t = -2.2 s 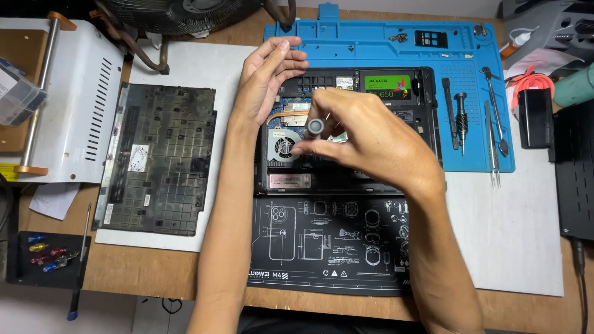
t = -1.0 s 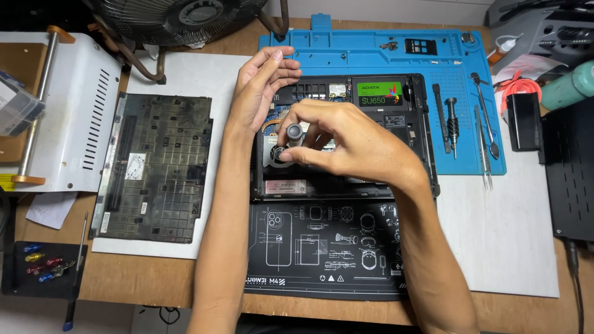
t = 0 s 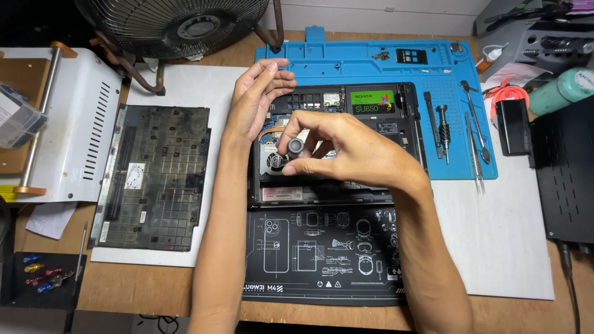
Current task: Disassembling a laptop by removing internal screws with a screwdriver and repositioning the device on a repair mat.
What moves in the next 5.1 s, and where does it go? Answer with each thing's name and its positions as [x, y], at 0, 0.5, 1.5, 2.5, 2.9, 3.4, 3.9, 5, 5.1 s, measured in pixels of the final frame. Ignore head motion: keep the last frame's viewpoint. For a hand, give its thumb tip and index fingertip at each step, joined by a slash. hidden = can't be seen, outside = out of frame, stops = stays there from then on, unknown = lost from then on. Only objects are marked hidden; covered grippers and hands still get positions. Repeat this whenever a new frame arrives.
black and silver precision screwdriver: [294, 150] [297, 147] [291, 144] [279, 147] [279, 148] [287, 146] [284, 147] [285, 146] [288, 139]
left hand: [275, 66]/[287, 64] [274, 65]/[288, 64] [274, 66]/[288, 64] [277, 68]/[289, 66] [287, 73]/[295, 72] [291, 133]/[303, 138] [288, 167]/[294, 159] [286, 179]/[294, 157] [282, 176]/[296, 155]
right hand: [282, 173]/[281, 155] [280, 173]/[284, 160] [279, 167]/[277, 149] [273, 163]/[273, 145] [272, 165]/[268, 144] [275, 162]/[271, 154] [281, 164]/[275, 143] [282, 162]/[272, 145] [284, 156]/[277, 137]

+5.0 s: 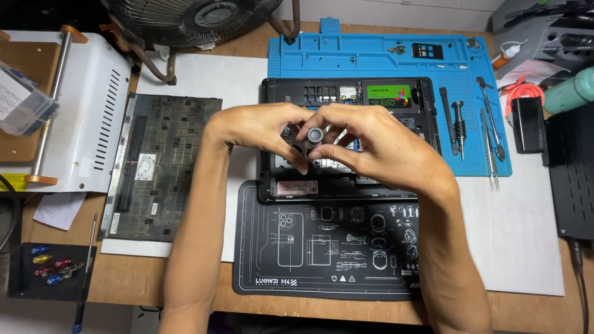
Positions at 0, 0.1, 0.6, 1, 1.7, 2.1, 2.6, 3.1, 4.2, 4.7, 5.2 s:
black and silver precision screwdriver: [314, 139] [317, 132] [343, 113] [360, 98] [490, 38] [474, 42] [485, 43] [480, 44] [475, 42] stops
left hand: [309, 173]/[316, 152] [303, 171]/[317, 149] [316, 151]/[314, 149] [328, 141]/[325, 139] [305, 113]/[306, 81] stops
right hand: [311, 156]/[300, 138] [313, 150]/[306, 131] [346, 117]/[342, 99] [362, 102]/[367, 78] [508, 26]/[544, 11] [489, 36]/[517, 20] [505, 30]/[537, 17] [483, 28]/[522, 24] [497, 33]/[509, 18] [479, 35]/[508, 17] [475, 38]/[508, 19]

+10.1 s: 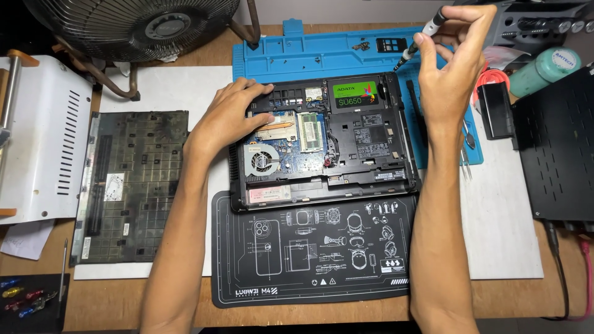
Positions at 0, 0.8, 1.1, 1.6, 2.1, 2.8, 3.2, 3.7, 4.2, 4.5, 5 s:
black and silver precision screwdriver: [419, 40] [431, 59] [432, 58] [433, 66] [437, 67] [435, 69] [429, 69] [433, 70] [431, 72] [428, 70] [424, 69]
right hand: [421, 31]/[448, 17] [436, 47]/[450, 31] [433, 47]/[446, 33] [424, 63]/[459, 53] [439, 63]/[446, 41] [427, 67]/[457, 58] [422, 63]/[438, 52] [428, 66]/[438, 56] [422, 55]/[425, 60] [427, 57]/[438, 45] [418, 59]/[430, 48]

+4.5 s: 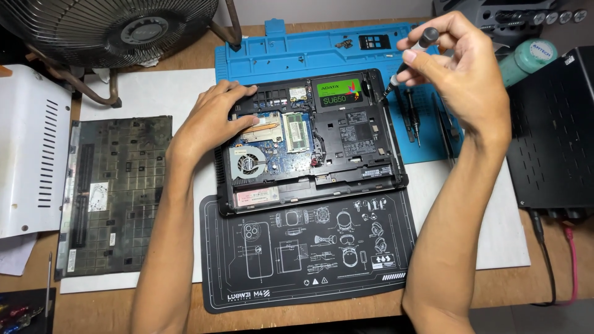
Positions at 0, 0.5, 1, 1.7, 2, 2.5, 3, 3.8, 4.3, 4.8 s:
black and silver precision screwdriver: [407, 66] [403, 65] [408, 68] [403, 65] [403, 66] [403, 65] [400, 67] [397, 67] [395, 68] [392, 62]
right hand: [405, 53]/[415, 40] [397, 54]/[408, 43] [399, 53]/[410, 51] [400, 55]/[410, 41] [401, 56]/[409, 35] [403, 54]/[407, 37] [395, 56]/[403, 46] [392, 58]/[396, 44] [388, 56]/[391, 48] [393, 46]/[396, 34]

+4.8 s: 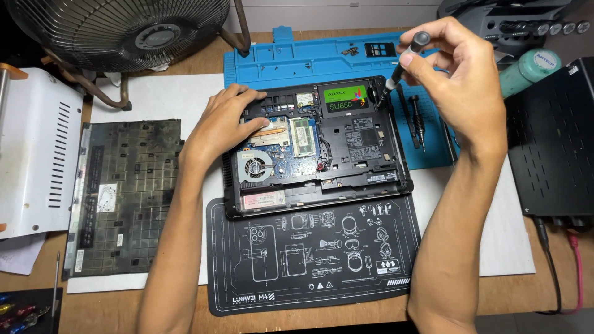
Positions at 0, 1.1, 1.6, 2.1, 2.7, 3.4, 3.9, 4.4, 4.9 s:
black and silver precision screwdriver: [400, 70] [319, 83] [319, 85] [215, 47] [197, 51] [202, 53] [241, 59] [259, 70] [259, 73]
left hand: [266, 121]/[264, 94] [301, 124]/[294, 126] [308, 126]/[305, 106] [230, 68]/[225, 50] [210, 65]/[207, 46] [211, 69]/[211, 45] [252, 76]/[254, 48] [264, 87]/[272, 63] [264, 90]/[275, 67]
right hand: [401, 54]/[404, 43] [324, 76]/[327, 59] [317, 82]/[327, 66] [306, 78]/[314, 39] [306, 79]/[312, 47] [312, 77]/[317, 49] [314, 76]/[319, 48] [315, 76]/[320, 49] [282, 95]/[276, 53]

